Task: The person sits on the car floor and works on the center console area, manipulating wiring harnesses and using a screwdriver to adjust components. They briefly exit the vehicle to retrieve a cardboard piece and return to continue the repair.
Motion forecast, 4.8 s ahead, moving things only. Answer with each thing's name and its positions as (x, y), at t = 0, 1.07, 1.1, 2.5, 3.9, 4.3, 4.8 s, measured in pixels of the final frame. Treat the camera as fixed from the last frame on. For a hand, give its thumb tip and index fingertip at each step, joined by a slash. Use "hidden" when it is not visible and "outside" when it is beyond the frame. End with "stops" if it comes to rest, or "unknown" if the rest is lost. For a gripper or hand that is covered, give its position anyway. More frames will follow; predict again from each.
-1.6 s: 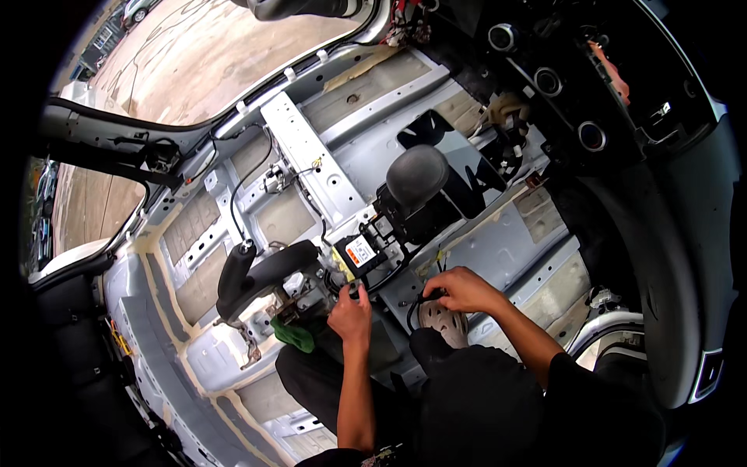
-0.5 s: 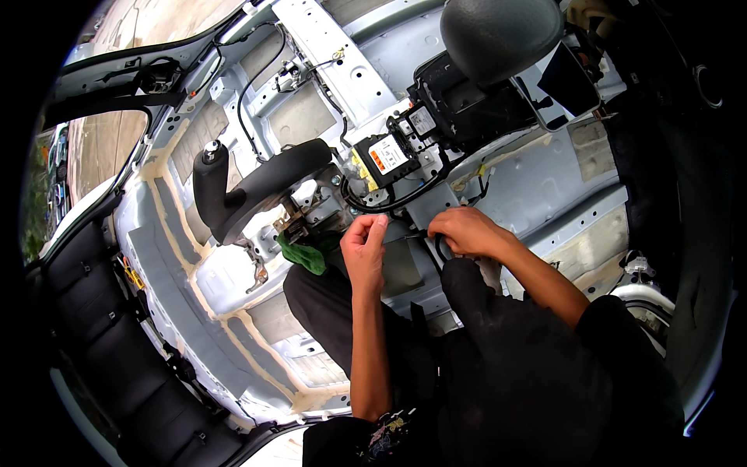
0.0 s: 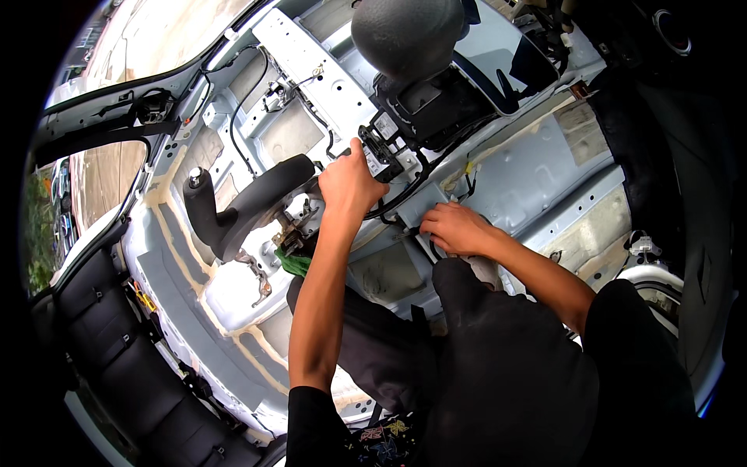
black and silver control module with orange label: (369, 161) (332, 209) (332, 208) (327, 210) (364, 185) (365, 207) (364, 230)
left hand: (382, 188)/(352, 154) (348, 227)/(310, 187) (348, 226)/(311, 186) (350, 227)/(304, 190) (380, 228)/(350, 194) (407, 265)/(399, 254) (336, 268)/(366, 258)
right hand: (437, 239)/(426, 231) (414, 225)/(409, 222) (414, 226)/(409, 222) (422, 227)/(418, 224) (366, 206)/(387, 172) (381, 229)/(388, 194) (387, 258)/(374, 238)

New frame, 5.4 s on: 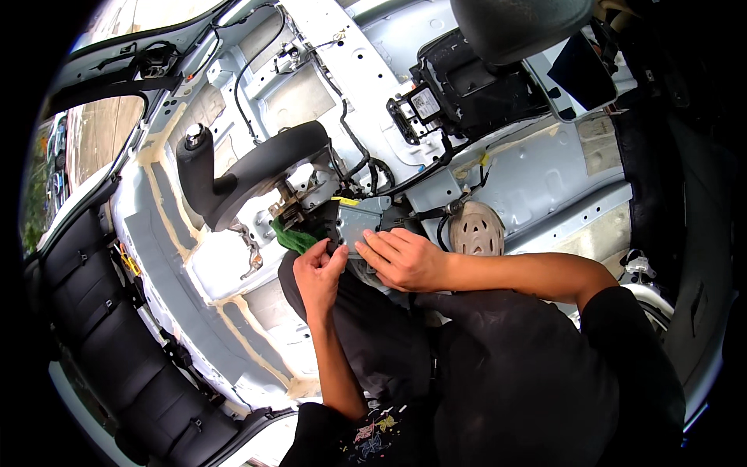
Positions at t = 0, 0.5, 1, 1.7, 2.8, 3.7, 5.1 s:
black and silver control module with orange label: (362, 224) (361, 228) (354, 229) (350, 228) (349, 149) (352, 104) (367, 111)
green and dark gray cloth: (294, 238) (294, 238) (294, 238) (294, 238) (294, 238) (307, 231) (363, 260)
left hand: (346, 246)/(338, 246) (345, 247)/(343, 239) (333, 241)/(337, 248) (325, 236)/(333, 257) (379, 235)/(360, 212) (307, 246)/(300, 255) (353, 276)/(345, 295)
right hand: (384, 266)/(365, 242) (384, 246)/(376, 237) (362, 193)/(356, 186) (401, 213)/(396, 201) (354, 178)/(369, 134) (352, 95)/(375, 84) (435, 224)/(430, 219)

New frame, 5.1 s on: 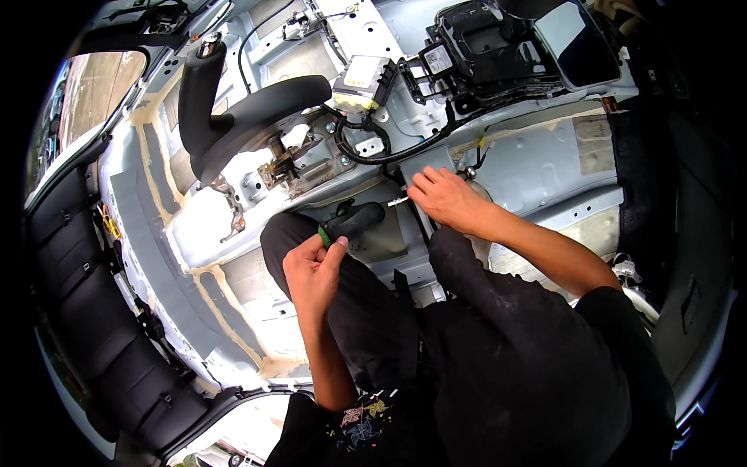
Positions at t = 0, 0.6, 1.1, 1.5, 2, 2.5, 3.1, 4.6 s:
green and dark gray cloth: (353, 222) (379, 183) (385, 188) (395, 213) (393, 231) (377, 227) (382, 231) (389, 199)
ratchet wrench with black grip: (399, 201) (517, 169) (512, 177) (519, 178) (521, 173) (512, 173) (507, 178) (523, 184)
left hand: (340, 238)/(330, 259) (373, 173)/(371, 194) (386, 182)/(386, 192) (396, 213)/(388, 210) (342, 203)/(350, 205) (380, 195)/(387, 204) (352, 192)/(358, 198) (377, 179)/(378, 195)
right hand: (428, 199)/(423, 193) (528, 174)/(528, 163) (513, 187)/(517, 175) (509, 185)/(514, 175) (507, 187)/(511, 176) (509, 187)/(511, 178) (505, 184)/(516, 180) (511, 183)/(513, 186)

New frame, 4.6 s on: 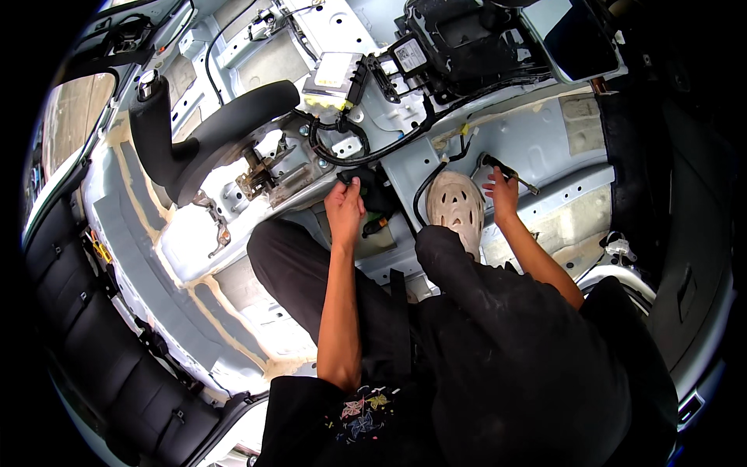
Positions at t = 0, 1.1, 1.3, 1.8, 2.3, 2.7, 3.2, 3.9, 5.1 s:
green and dark gray cloth: (371, 198) (376, 198) (376, 197) (377, 195) (372, 200) (373, 199) (370, 192) (384, 197) (408, 200)
left hand: (357, 178)/(360, 194) (363, 165)/(363, 182) (368, 170)/(366, 187) (361, 168)/(362, 179) (347, 212)/(354, 214) (346, 172)/(354, 189) (362, 181)/(355, 176) (405, 212)/(402, 222) (330, 223)/(346, 215)
right hand: (496, 167)/(498, 169) (489, 169)/(491, 169) (488, 169)/(490, 168) (479, 168)/(473, 168) (464, 155)/(459, 150) (411, 172)/(406, 168) (432, 166)/(427, 162) (407, 211)/(399, 167) (417, 201)/(403, 187)

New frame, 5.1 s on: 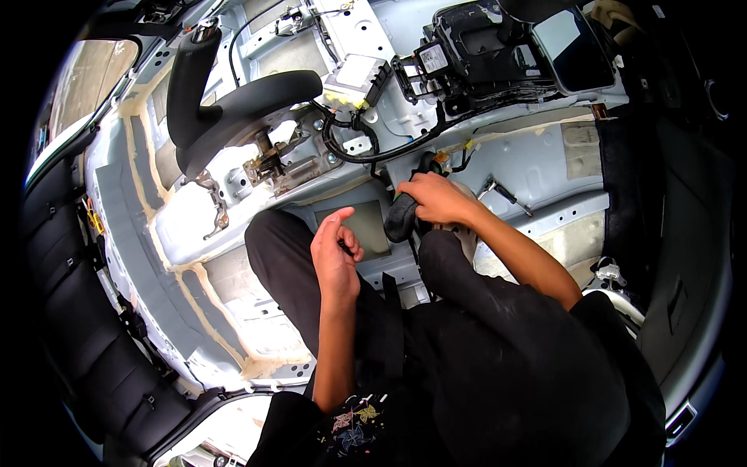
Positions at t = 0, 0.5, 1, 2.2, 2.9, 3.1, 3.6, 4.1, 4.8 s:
green and dark gray cloth: (409, 205) (432, 176) (468, 175) (367, 127) (383, 129) (388, 130) (400, 131) (379, 128) (382, 125)
thick black wiring harness: (397, 152) (397, 152) (394, 153) (385, 141) (393, 146) (391, 148) (390, 143) (395, 144) (398, 145)
left hand: (332, 215)/(349, 210) (372, 194)/(382, 190) (377, 145)/(394, 146) (388, 133)/(395, 136) (393, 136)/(399, 151) (389, 138)/(399, 143) (386, 134)/(397, 139) (390, 139)/(396, 145) (385, 142)/(391, 150)
right hand: (417, 207)/(404, 193) (424, 176)/(427, 158) (485, 180)/(501, 160) (374, 106)/(375, 93) (373, 131)/(361, 111) (386, 153)/(373, 125) (409, 162)/(408, 134) (394, 82)/(393, 68) (397, 148)/(395, 118)

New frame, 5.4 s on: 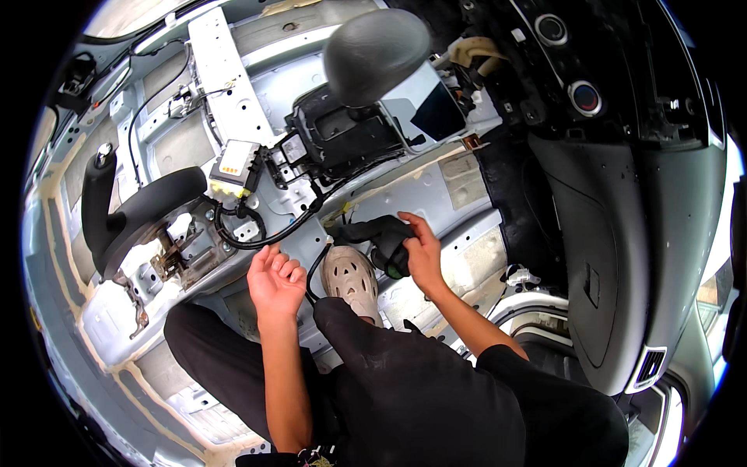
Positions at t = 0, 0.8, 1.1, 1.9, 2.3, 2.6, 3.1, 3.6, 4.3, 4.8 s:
green and dark gray cloth: (383, 241) (351, 195) (352, 203) (374, 225) (348, 208) (345, 219) (343, 219) (336, 209) (341, 231) (334, 272)
left hand: (265, 246)/(274, 241) (270, 260)/(281, 254) (260, 248)/(284, 238) (237, 274)/(248, 272) (245, 271)/(253, 271) (244, 278)/(251, 277) (249, 274)/(256, 272) (241, 279)/(247, 275) (260, 289)/(269, 286) (342, 311)/(316, 259)
right hand: (410, 242)/(403, 216) (332, 214)/(345, 190) (349, 217)/(360, 194) (389, 229)/(398, 212) (346, 205)/(368, 196) (333, 222)/(351, 211) (330, 219)/(336, 217) (335, 206)/(346, 186) (359, 223)/(351, 213) (354, 267)/(332, 254)

